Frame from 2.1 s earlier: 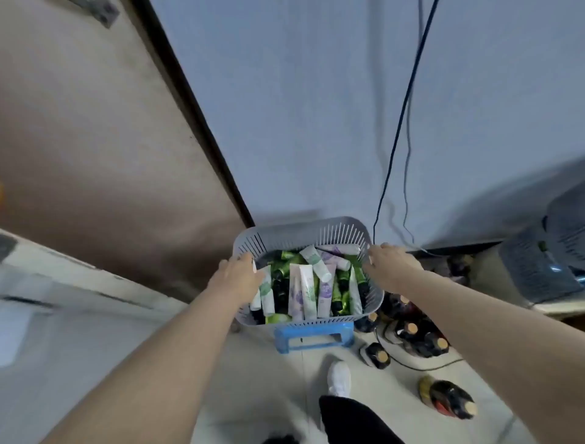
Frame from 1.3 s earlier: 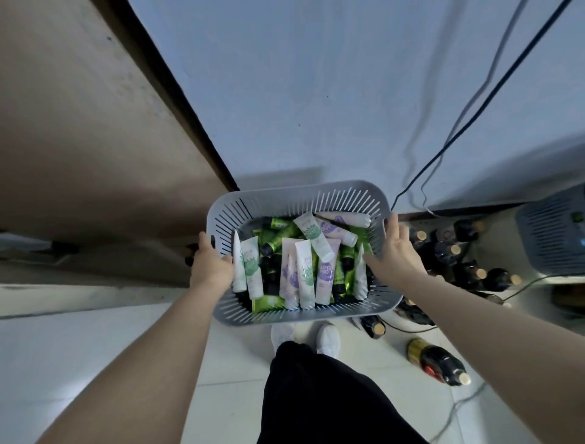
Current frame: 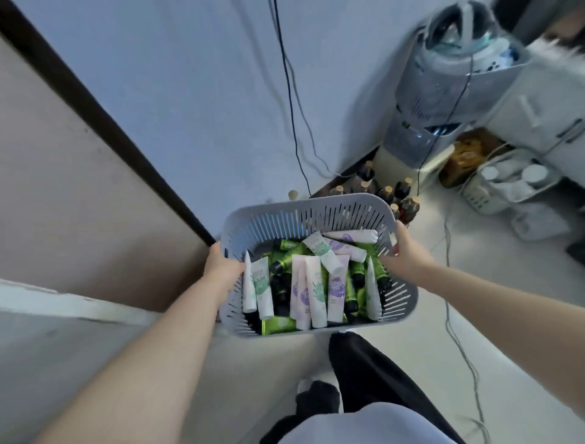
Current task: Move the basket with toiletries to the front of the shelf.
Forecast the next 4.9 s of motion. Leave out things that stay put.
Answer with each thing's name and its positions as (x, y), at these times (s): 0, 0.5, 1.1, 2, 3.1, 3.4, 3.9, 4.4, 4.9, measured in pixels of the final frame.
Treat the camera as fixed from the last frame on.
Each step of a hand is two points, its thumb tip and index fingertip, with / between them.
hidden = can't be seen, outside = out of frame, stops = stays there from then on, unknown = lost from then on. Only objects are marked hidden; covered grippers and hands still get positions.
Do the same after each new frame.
gray plastic basket: (315, 265) (427, 320) outside outside outside outside outside outside outside
left hand: (244, 263)/(238, 244) (345, 267)/(355, 256) outside outside outside outside outside outside outside
right hand: (380, 256)/(389, 223) (525, 351)/(549, 318) outside outside unknown

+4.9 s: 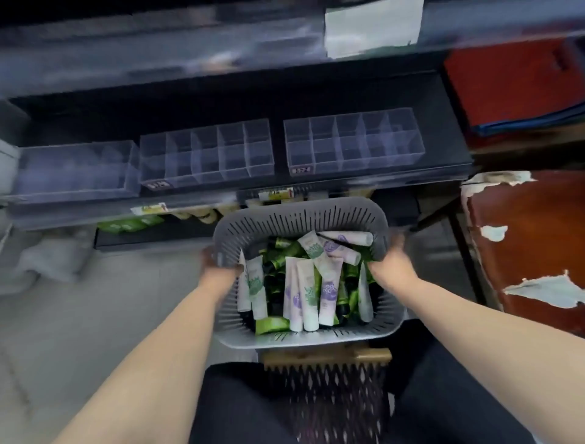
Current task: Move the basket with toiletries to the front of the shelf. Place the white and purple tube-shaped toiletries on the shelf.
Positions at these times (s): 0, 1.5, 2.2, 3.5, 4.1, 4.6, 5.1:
gray plastic basket: (307, 274) (310, 233) stops
white tube with green label: (309, 294) (309, 294) (309, 294) (304, 247) (329, 207) (376, 131) (382, 104)
white tube with green label: (316, 253) (316, 253) (316, 253) (327, 235) (360, 194) (410, 113) (401, 113)
left hand: (242, 268)/(217, 252) (300, 247)/(303, 238) (308, 239)/(307, 232) (286, 231)/(290, 229) (314, 189)/(320, 191) (358, 108)/(369, 108) (379, 73)/(384, 76)
right hand: (367, 261)/(388, 236) (350, 246)/(343, 230) (344, 244)/(339, 234) (322, 238)/(322, 233) (374, 202)/(374, 203) (439, 104)/(436, 98) (424, 95)/(416, 90)

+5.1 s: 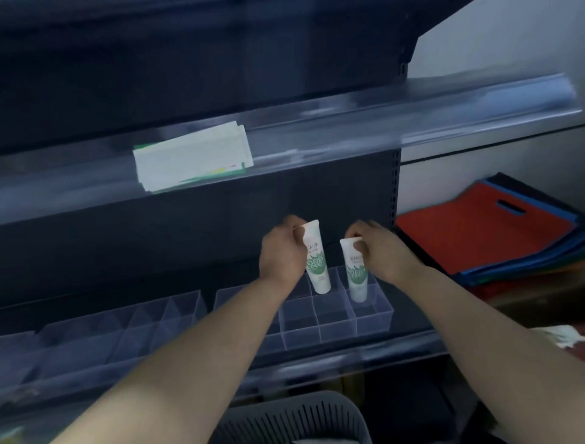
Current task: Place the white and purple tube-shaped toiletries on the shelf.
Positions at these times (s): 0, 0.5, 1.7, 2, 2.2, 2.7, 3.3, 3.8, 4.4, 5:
white tube with green label: (315, 257) (323, 273) (306, 307) stops
white tube with green label: (356, 269) (357, 272) (367, 255) stops
left hand: (295, 226)/(304, 229) (311, 239)/(320, 243) (257, 354)/(262, 332) (247, 431)/(255, 410) outside/(258, 433) outside outside outside outside outside
right hand: (362, 243)/(350, 240) (358, 249)/(344, 234) (328, 386)/(305, 358) outside outside outside outside outside outside outside

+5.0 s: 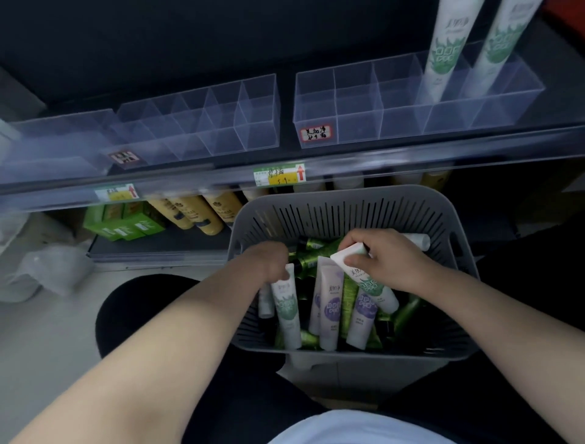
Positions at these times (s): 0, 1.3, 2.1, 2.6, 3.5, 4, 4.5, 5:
white tube with green label: (367, 278) (396, 35) (388, 71) (388, 68) (398, 51) stops
white tube with green label: (286, 307) outside (355, 36) (351, 36) (343, 41) stops
white tube with green label: (266, 301) (266, 301) (266, 301) (266, 301) (266, 301) (266, 301) (276, 283) (304, 275)
left hand: (287, 273)/(279, 268) outside (346, 7)/(360, 5) (332, 23)/outside (286, 240)/(288, 232) (282, 258)/(282, 252) (280, 251)/(280, 237) (300, 234)/(302, 239)
right hand: (344, 259)/(338, 254) outside outside (406, 27)/(386, 4) (349, 243)/(332, 233) (349, 255)/(333, 244) (349, 254)/(329, 243) (340, 276)/(337, 272)

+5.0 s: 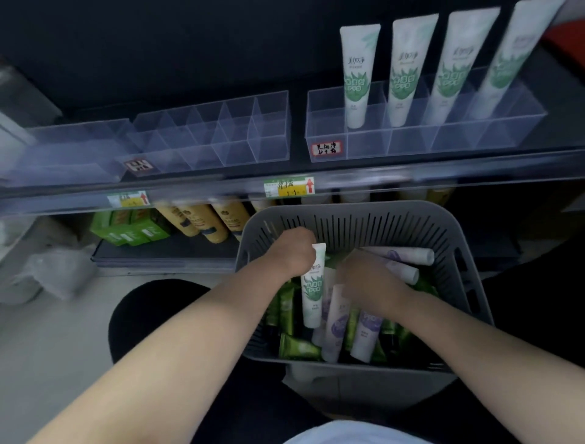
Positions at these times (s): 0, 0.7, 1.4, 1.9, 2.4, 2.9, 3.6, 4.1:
white tube with green label: (313, 286) (300, 142) (324, 69) (311, 41) stops
white tube with purple label: (336, 320) (364, 174) (388, 116) (338, 65) (309, 102) (304, 101) (317, 85) (317, 85)
white tube with purple label: (367, 333) (367, 333) (367, 333) (367, 333) (367, 333) (367, 333) (367, 333) (373, 319)
left hand: (307, 245)/(309, 250) (271, 103)/(286, 104) (310, 36)/(321, 38) (286, 69)/(292, 44) (276, 106)/(284, 86) (288, 138)/(297, 119) (330, 260)/(335, 250) (329, 271)/(333, 261)
right hand: (345, 287)/(342, 283) (380, 131)/(366, 130) (394, 78)/(379, 77) (352, 6)/(335, 7) (315, 62)/(306, 57) (336, 96)/(324, 70) (382, 278)/(371, 259) (373, 289)/(365, 276)

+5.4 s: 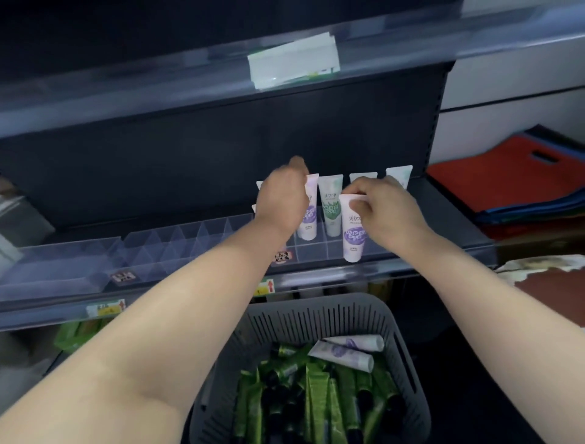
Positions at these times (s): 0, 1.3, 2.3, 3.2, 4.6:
white tube with purple label: (309, 208) (312, 223) stops
white tube with purple label: (353, 227) (341, 204) (342, 218) stops
white tube with purple label: (342, 355) (342, 355) (342, 355) (335, 361) (312, 373)
white tube with purple label: (356, 342) (356, 342) (356, 342) (342, 348) (344, 361)
left hand: (290, 182)/(299, 177) (297, 248)/(311, 238) (295, 311)/(308, 305) (298, 353)/(307, 348) (321, 352)/(317, 347)
right hand: (357, 197)/(343, 191) (345, 176)/(338, 173) (343, 280)/(332, 270) (352, 357)/(355, 352) (352, 335)/(339, 328)

